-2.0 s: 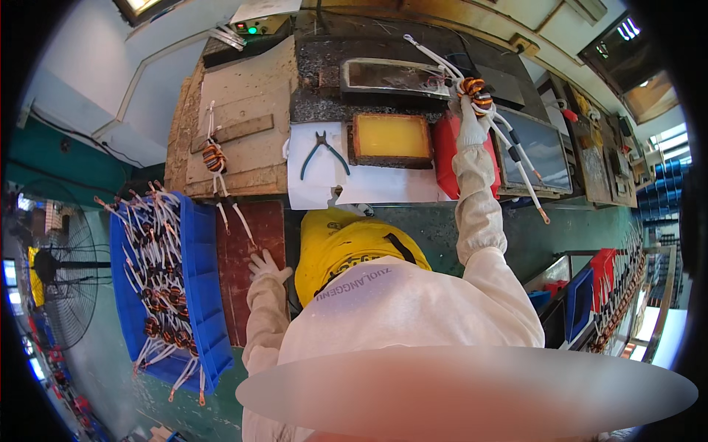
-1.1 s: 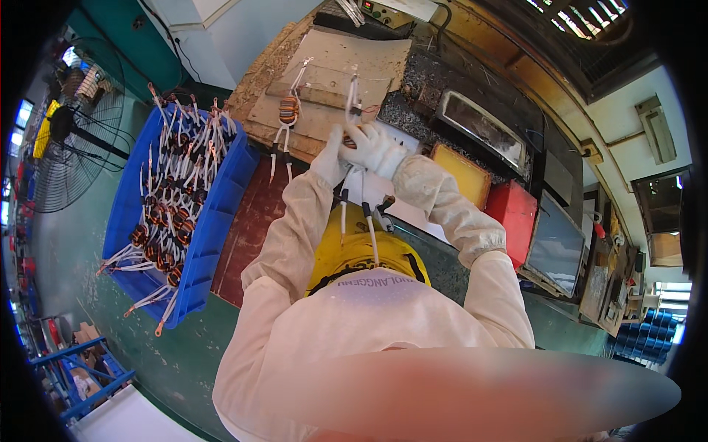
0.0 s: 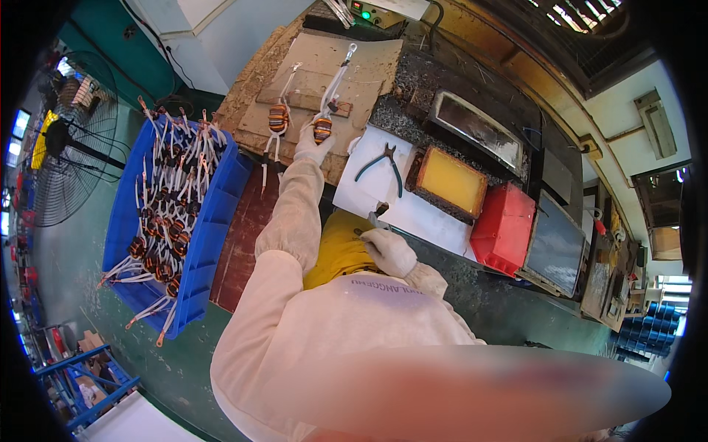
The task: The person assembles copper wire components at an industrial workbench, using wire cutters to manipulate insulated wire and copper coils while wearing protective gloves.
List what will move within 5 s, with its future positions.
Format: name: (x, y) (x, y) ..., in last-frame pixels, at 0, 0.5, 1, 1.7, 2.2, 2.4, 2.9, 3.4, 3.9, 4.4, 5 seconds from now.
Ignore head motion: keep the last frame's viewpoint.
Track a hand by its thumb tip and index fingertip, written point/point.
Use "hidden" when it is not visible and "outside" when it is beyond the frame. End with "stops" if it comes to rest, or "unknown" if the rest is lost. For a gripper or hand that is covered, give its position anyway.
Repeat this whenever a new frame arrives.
copper coil with white leads: (322, 129) (308, 113) stops
left hand: (334, 139)/(316, 122) (322, 116)/(304, 111) (327, 135)/(303, 112) (204, 230)/(196, 222) (180, 278)/(171, 277) (181, 278)/(172, 280) (167, 271)/(160, 272) (142, 246)/(133, 245) (149, 248)/(132, 240) (149, 247)/(140, 239) (151, 254)/(143, 251)
right hand: (371, 246)/(367, 239) (368, 254)/(365, 247) (370, 253)/(366, 247) (323, 261)/(317, 255) (320, 258)/(315, 256) (319, 257)/(314, 255) (322, 252)/(316, 251) (320, 254)/(314, 252) (310, 253)/(307, 254) (305, 251)/(302, 251) (304, 253)/(300, 253)

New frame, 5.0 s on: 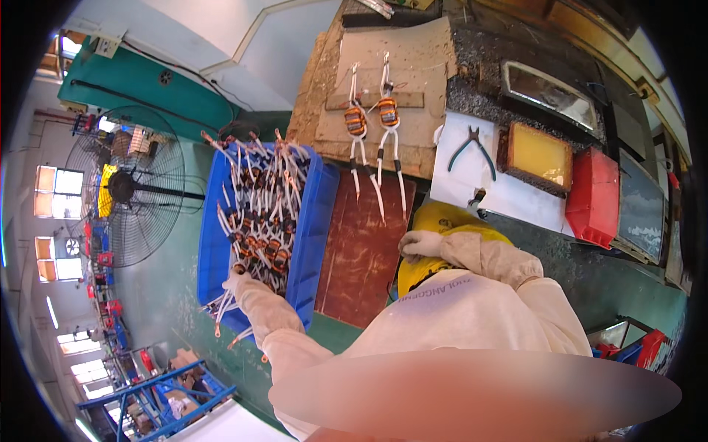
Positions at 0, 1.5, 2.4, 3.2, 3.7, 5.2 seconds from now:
copper coil with white leads: (239, 271) (384, 232) (462, 234) (526, 217) (532, 231) (532, 252)
left hand: (246, 273)/(236, 271) (355, 212)/(348, 212) (442, 216)/(439, 210) (487, 259)/(490, 248) (400, 180)/(403, 165) (385, 187)/(391, 172)
right hand: (405, 250)/(401, 251) (478, 212)/(458, 189) (544, 215)/(532, 192) (508, 225)/(507, 209) (531, 241)/(512, 216) (515, 239)/(527, 217)

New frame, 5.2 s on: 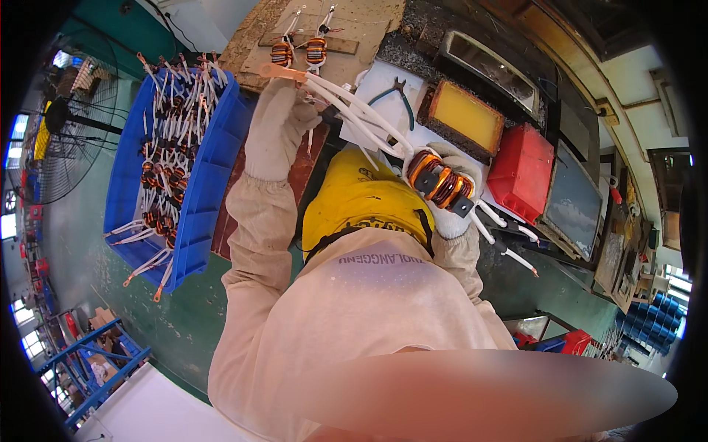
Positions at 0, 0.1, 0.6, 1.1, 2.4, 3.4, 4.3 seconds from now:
copper coil with white leads: (440, 182) (442, 182) (455, 172) (449, 177) (484, 174) (487, 184) (510, 179)
left hand: (284, 97)/(295, 85) (290, 94)/(302, 84) (311, 116)/(315, 101) (306, 98)/(315, 95) (359, 114)/(363, 122) (320, 89)/(349, 101) (394, 119)/(408, 131)
right hand: (424, 176)/(440, 154) (430, 179)/(446, 162) (435, 178)/(460, 160) (426, 176)/(454, 161) (462, 180)/(471, 160) (458, 190)/(475, 168) (500, 188)/(500, 165)

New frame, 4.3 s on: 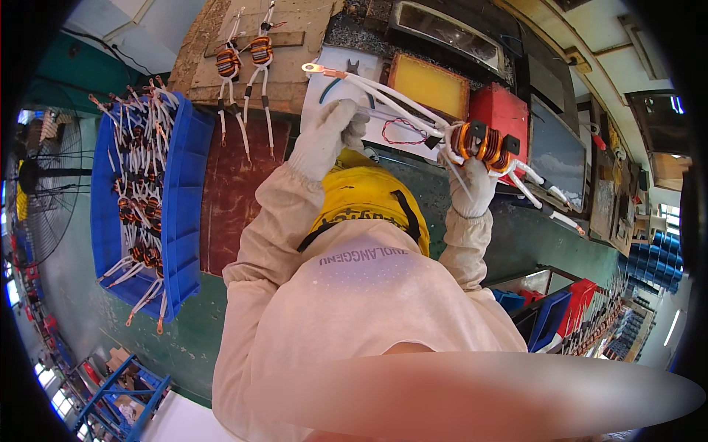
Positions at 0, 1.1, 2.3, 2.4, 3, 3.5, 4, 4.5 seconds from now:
copper coil with white leads: (228, 62) (228, 62) (228, 62) (228, 62) (228, 62) (228, 62) (230, 67) (224, 92)
copper coil with white leads: (483, 146) (502, 117) (523, 109) (523, 108) (524, 101) (524, 101) (525, 108) (535, 113)
left hand: (347, 105)/(365, 114) (277, 152)/(289, 151) (235, 176)/(226, 173) (238, 175)/(228, 171) (249, 170)/(232, 164) (241, 168)/(226, 166) (243, 64)/(220, 66) (232, 91)/(217, 96)
right hand: (473, 158)/(470, 132) (497, 123)/(508, 116) (523, 111)/(524, 109) (522, 110)/(524, 108) (523, 102)/(528, 103) (525, 102)/(525, 103) (526, 107)/(528, 109) (538, 114)/(534, 114)

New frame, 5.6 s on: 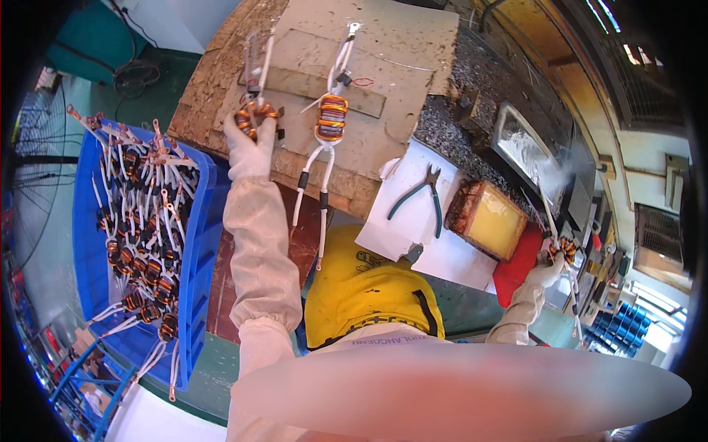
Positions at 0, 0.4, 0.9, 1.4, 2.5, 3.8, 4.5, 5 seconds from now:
copper coil with white leads: (562, 251) (555, 243) (557, 237) (554, 226) (555, 225) (561, 230) stops
left hand: (272, 121)/(232, 116) (262, 122)/(231, 100) (320, 258)/(329, 242) (371, 280)/(370, 274) (362, 287)/(365, 280) (354, 303)/(358, 293) (348, 306)/(354, 296) (355, 313)/(363, 302)
right hand: (562, 254)/(560, 247) (557, 247)/(557, 242) (556, 241)/(558, 239) (554, 230)/(557, 228) (555, 229)/(560, 227) (562, 235)/(564, 229) (557, 229)/(565, 228) (559, 230)/(567, 228)

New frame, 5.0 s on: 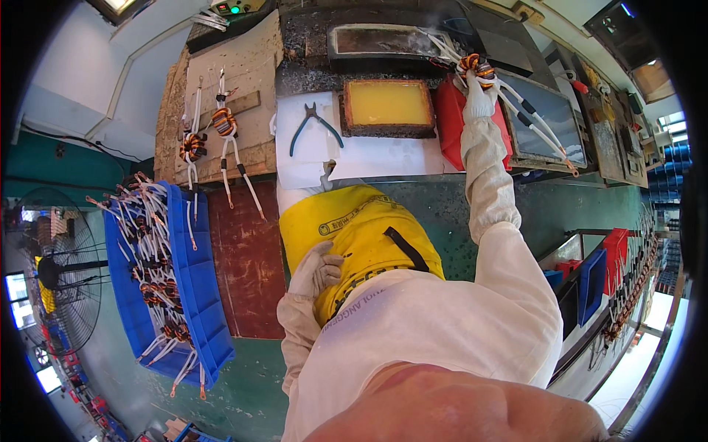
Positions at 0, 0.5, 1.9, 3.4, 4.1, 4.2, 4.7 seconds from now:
copper coil with white leads: (476, 72) (479, 72) (483, 75) (319, 91) (251, 112) (255, 118) (264, 122)
left hand: (315, 252)/(329, 245) (314, 250)/(329, 246) (313, 248)/(330, 247) (347, 143)/(331, 124) (258, 133)/(258, 127) (265, 136)/(264, 132) (279, 150)/(262, 141)
right hand: (471, 72)/(482, 66) (474, 75)/(482, 69) (479, 76)/(486, 71) (321, 81)/(300, 82) (254, 112)/(247, 121) (260, 112)/(262, 108) (253, 145)/(253, 113)

